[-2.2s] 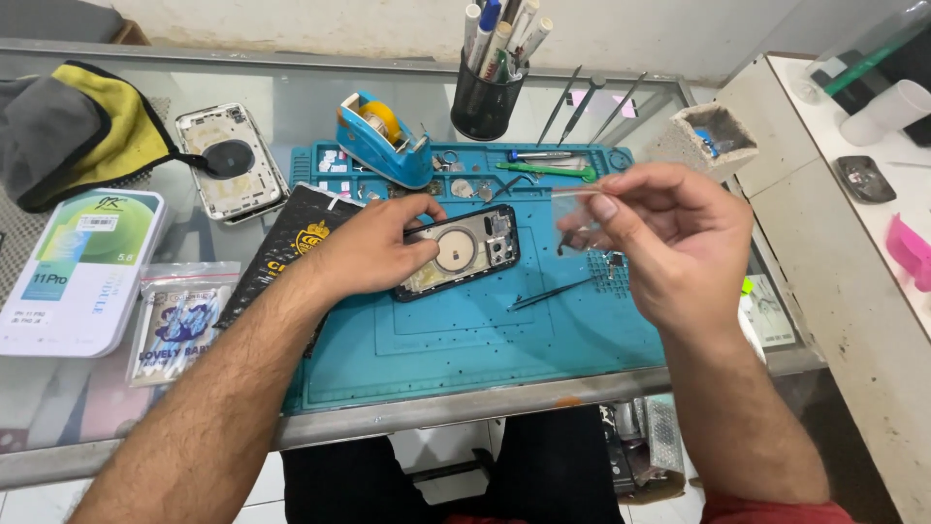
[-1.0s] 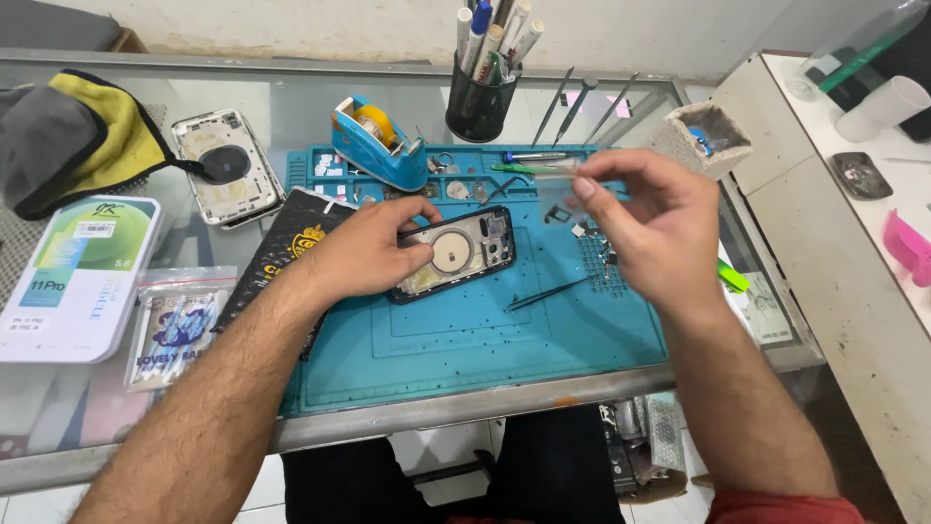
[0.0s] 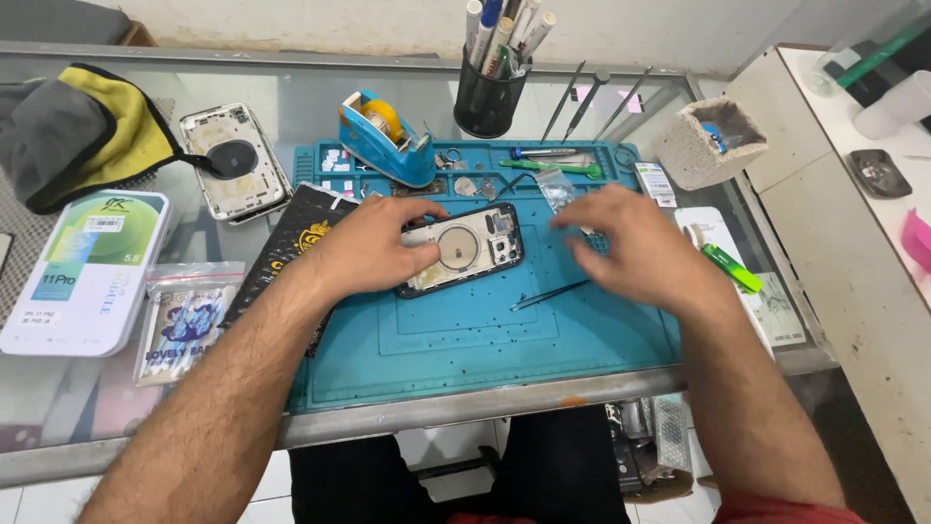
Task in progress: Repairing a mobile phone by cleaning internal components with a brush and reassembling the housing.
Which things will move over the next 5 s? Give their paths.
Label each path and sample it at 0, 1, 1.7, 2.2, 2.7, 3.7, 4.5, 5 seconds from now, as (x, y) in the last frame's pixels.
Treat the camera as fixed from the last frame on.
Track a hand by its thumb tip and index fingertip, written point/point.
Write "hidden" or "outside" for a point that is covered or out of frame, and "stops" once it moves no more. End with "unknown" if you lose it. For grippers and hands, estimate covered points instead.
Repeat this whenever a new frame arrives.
black phone housing with charging coil: (460, 249) (466, 251) (464, 251) (465, 250) (461, 197) (448, 192) (465, 233) (463, 237)
left hand: (433, 243)/(442, 211) (424, 276)/(457, 208) (425, 269)/(455, 206) (427, 266)/(453, 207) (428, 231)/(433, 176) (423, 231)/(429, 172) (426, 248)/(443, 199) (419, 251)/(441, 204)
right hand: (572, 243)/(547, 223) (531, 288)/(513, 277) (498, 288)/(483, 277) (499, 286)/(472, 285) (534, 291)/(521, 284) (504, 286)/(476, 254) (546, 317)/(524, 275) (574, 277)/(563, 241)

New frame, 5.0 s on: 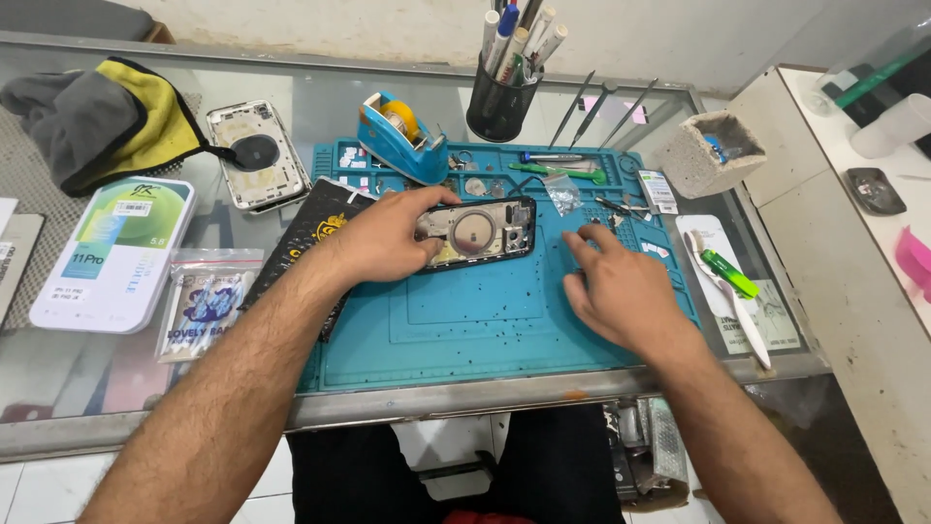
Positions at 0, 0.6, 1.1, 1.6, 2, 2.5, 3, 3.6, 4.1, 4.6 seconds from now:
black tweezers: hidden (655, 301) (624, 290) (594, 279) (570, 271) (563, 275) (508, 265) (512, 267) hidden hidden
right hand: (579, 276)/(569, 242) (553, 313)/(545, 287) (542, 290)/(511, 276) (496, 275)/(479, 268) (494, 276)/(477, 270) (487, 275)/(465, 270) (496, 277)/(477, 271) (505, 274)/(482, 272) (504, 273)/(477, 273) (478, 268)/(460, 272)

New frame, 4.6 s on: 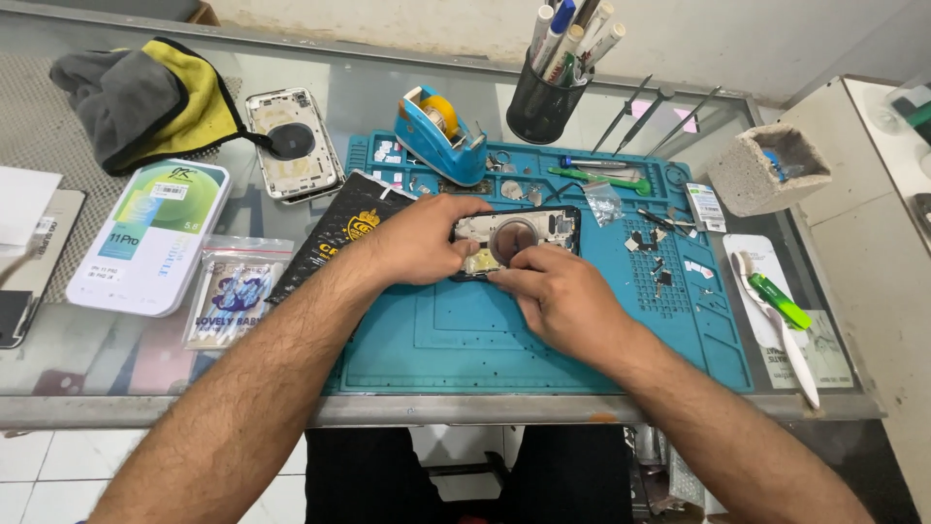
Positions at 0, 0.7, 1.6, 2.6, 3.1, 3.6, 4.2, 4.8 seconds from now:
black phone housing with charging coil: (515, 242) (515, 242) (515, 243) (513, 244) (514, 242) (579, 245) (652, 269) (535, 252)
left hand: (473, 237)/(491, 206) (475, 240)/(491, 206) (472, 237)/(491, 208) (473, 240)/(491, 209) (475, 242)/(495, 211) (535, 246)/(565, 210) (615, 261)/(646, 229) (475, 282)/(529, 209)
right hand: (511, 276)/(491, 278) (531, 279)/(505, 280) (511, 283)/(489, 284) (514, 274)/(498, 264) (508, 300)/(501, 299) (561, 299)/(556, 265) (649, 316)/(647, 281) (556, 288)/(537, 280)

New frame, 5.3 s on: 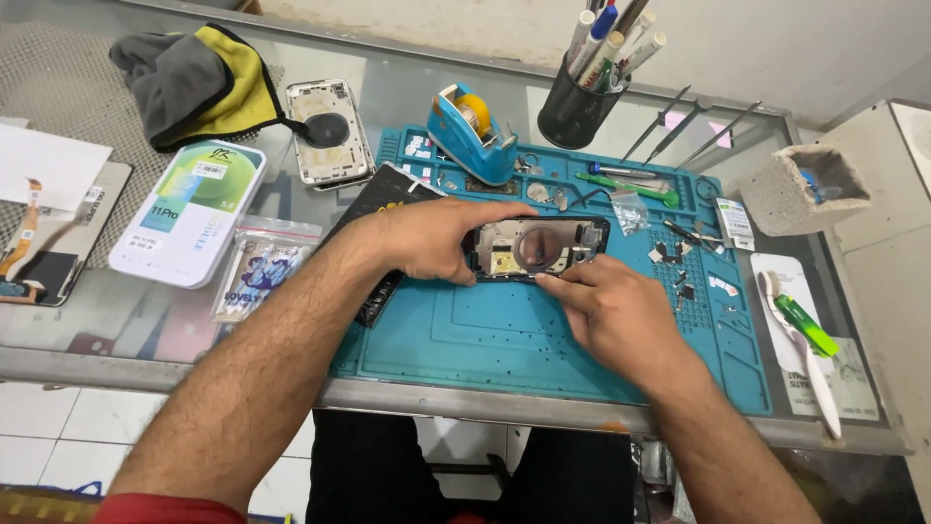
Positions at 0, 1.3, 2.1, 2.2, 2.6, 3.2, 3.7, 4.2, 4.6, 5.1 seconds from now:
left hand: (471, 284)/(532, 206) (475, 284)/(530, 205) (479, 281)/(528, 202) (481, 281)/(528, 202) (477, 283)/(526, 205) (476, 286)/(525, 206) (475, 287)/(524, 209) (476, 286)/(524, 209) (477, 284)/(524, 204) (476, 281)/(513, 192)
right hand: (565, 292)/(541, 285) (552, 288)/(530, 283) (557, 291)/(528, 284) (545, 293)/(515, 282) (553, 295)/(527, 285) (535, 291)/(516, 276) stops

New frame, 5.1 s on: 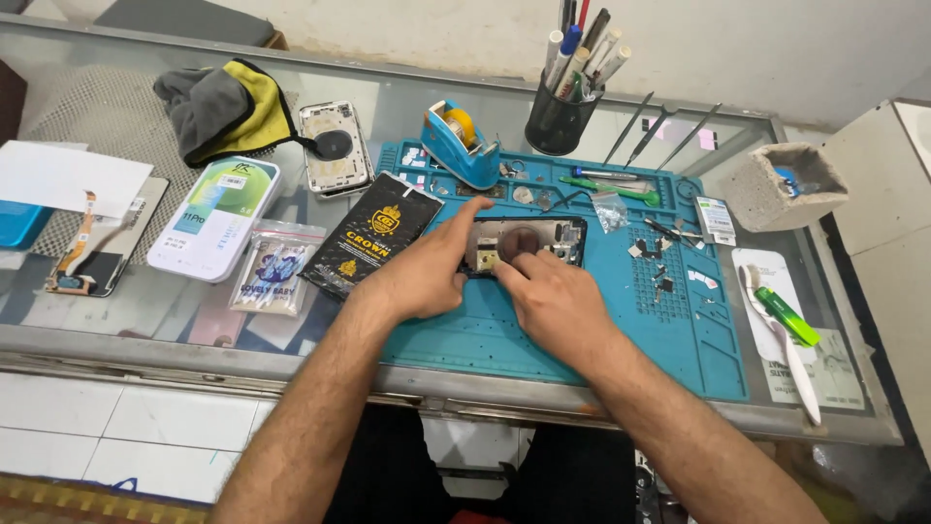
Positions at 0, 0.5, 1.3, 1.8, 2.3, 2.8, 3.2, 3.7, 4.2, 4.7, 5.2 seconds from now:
black phone housing with charging coil: (524, 245) (521, 249) (522, 247) (520, 248) (520, 248) (522, 248) (523, 248) (518, 199) (553, 198) (518, 201) (498, 195)
left hand: (459, 274)/(490, 192) (463, 279)/(487, 204) (459, 279)/(476, 210) (459, 278)/(475, 209) (459, 279)/(473, 210) (461, 278)/(478, 205) (467, 278)/(486, 212) (470, 220)/(469, 188) (559, 248)/(557, 196) (561, 175)/(548, 184) (445, 150)/(541, 163)
right hand: (516, 278)/(500, 269) (510, 275)/(495, 270) (516, 287)/(492, 280) (505, 283)/(491, 276) (511, 283)/(493, 282) (513, 270)/(500, 267) (513, 285)/(505, 281) (526, 276)/(524, 280) (584, 226)/(570, 210) (622, 219)/(593, 221) (565, 269)/(568, 234)

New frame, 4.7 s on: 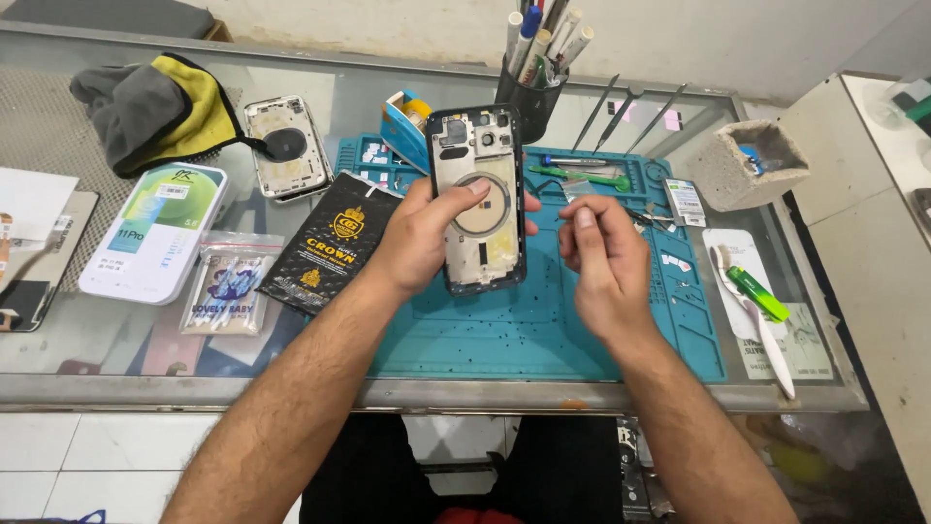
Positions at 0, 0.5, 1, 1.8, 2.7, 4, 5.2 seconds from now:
black phone housing with charging coil: (479, 199) (455, 196) (450, 193) (461, 203) (473, 220) (463, 223) (450, 222)
left hand: (520, 171)/(509, 179) (395, 151)/(498, 160) (398, 148)/(487, 152) (427, 160)/(494, 164) (462, 150)/(526, 213) (448, 157)/(507, 187) (430, 146)/(487, 186)
right hand: (587, 212)/(559, 215) (532, 267)/(534, 230) (503, 292)/(480, 250) (553, 256)/(536, 230) (535, 275)/(507, 275) (523, 262)/(504, 272) (516, 284)/(499, 287)

